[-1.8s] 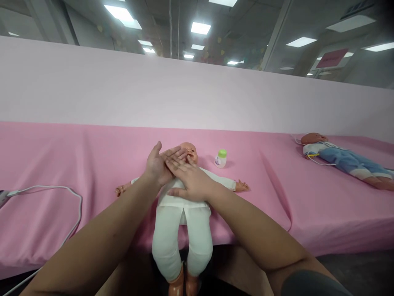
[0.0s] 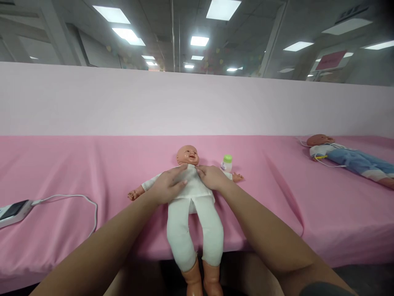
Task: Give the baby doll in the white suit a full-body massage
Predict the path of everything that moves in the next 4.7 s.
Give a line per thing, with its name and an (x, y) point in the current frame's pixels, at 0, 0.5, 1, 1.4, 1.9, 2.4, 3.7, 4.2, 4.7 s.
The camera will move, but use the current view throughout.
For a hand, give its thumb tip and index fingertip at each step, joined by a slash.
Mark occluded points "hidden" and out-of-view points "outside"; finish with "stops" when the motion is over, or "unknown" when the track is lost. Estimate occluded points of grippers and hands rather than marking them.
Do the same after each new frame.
left hand: (188, 183)/(191, 170) (193, 185)/(196, 173) (182, 174)/(183, 166) (181, 168)/(183, 167) (184, 172)/(183, 166) (203, 192)/(210, 186) (179, 172)/(182, 164) (187, 178)/(189, 167) (194, 182)/(199, 177)
right hand: (197, 169)/(194, 170) (200, 173)/(194, 167) (182, 207)/(173, 206) (184, 190)/(177, 184) (198, 171)/(199, 166) (199, 170)/(199, 167) (184, 187)/(180, 175) (195, 170)/(196, 169) (195, 171)/(197, 168)

